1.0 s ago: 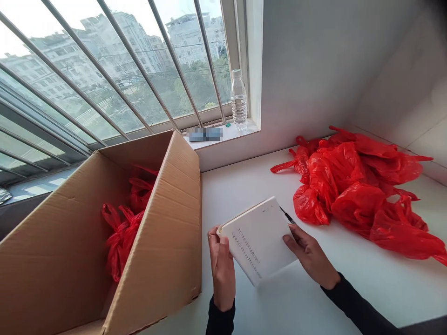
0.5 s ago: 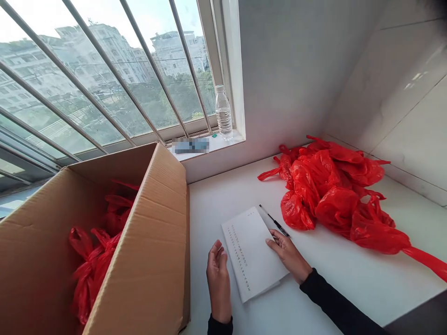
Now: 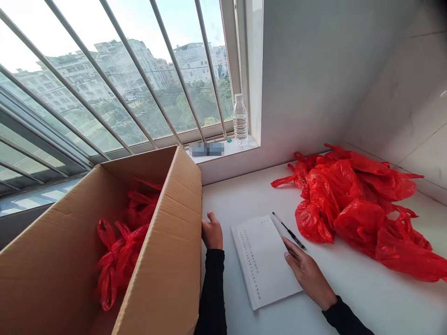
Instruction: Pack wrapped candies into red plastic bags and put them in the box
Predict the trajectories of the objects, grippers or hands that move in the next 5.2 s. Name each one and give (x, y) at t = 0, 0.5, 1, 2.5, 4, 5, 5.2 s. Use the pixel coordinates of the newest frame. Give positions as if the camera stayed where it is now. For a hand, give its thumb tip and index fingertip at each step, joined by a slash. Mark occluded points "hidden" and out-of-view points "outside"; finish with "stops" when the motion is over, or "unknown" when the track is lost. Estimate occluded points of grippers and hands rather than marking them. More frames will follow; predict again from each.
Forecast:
white notebook: (267, 261) (265, 242) (275, 230) stops
open cardboard box: (119, 247) (129, 240) (154, 232) stops
red plastic bag of candies: (313, 221) (313, 221) (313, 221) (324, 216) (289, 257) (277, 257) (279, 257)
left hand: (210, 207)/(205, 207) (214, 212)/(204, 208) (231, 256)/(228, 248) (240, 258)/(236, 251) (275, 268)/(274, 254) (243, 254)/(244, 248) (255, 253)/(250, 244)
right hand: (285, 250)/(280, 237) (282, 245)/(279, 232) (308, 224)/(311, 215) (329, 227)/(330, 212) (295, 256)/(285, 243) (299, 241)/(298, 242) (294, 246)/(291, 239)

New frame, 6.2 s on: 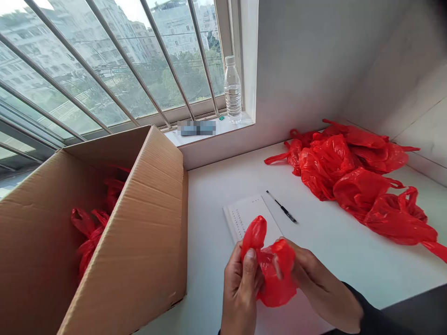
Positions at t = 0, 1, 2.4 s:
red plastic bag of candies: (274, 272) (265, 261) (267, 263)
left hand: (252, 254)/(259, 253) (249, 232)/(259, 237) (237, 275)/(238, 252)
right hand: (285, 255)/(284, 279) (277, 262)/(276, 261) (284, 225)/(287, 231)

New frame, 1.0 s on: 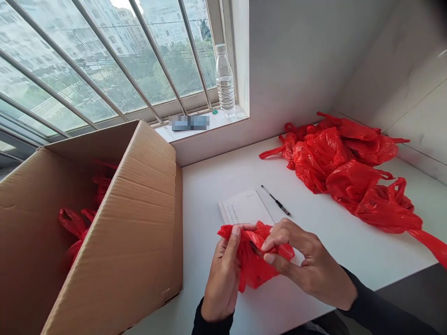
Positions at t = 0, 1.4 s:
left hand: (241, 228)/(252, 232) (231, 269)/(231, 247)
right hand: (269, 256)/(267, 256) (277, 219)/(280, 225)

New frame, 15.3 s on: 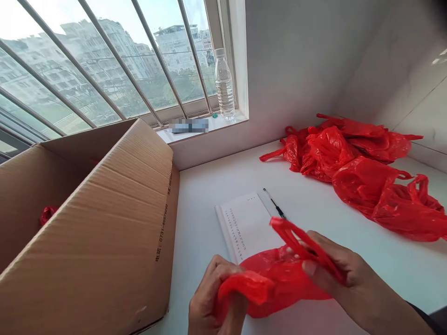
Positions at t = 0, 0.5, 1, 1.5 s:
red plastic bag of candies: (279, 279) (289, 306) (291, 308) (286, 307)
right hand: (303, 259)/(293, 246) (325, 277)/(322, 312) (294, 287)/(283, 244) (303, 305)/(278, 274)

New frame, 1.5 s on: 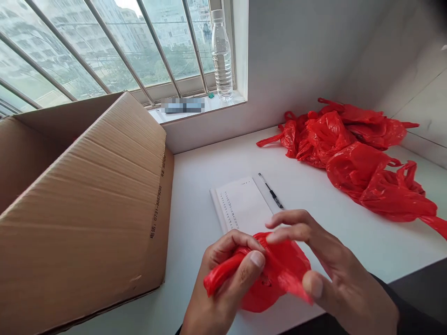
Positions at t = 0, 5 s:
red plastic bag of candies: (396, 196) (405, 208)
left hand: (263, 249)/(264, 259) (252, 246)/(267, 229)
right hand: (288, 269)/(265, 245) (422, 188)/(421, 181)

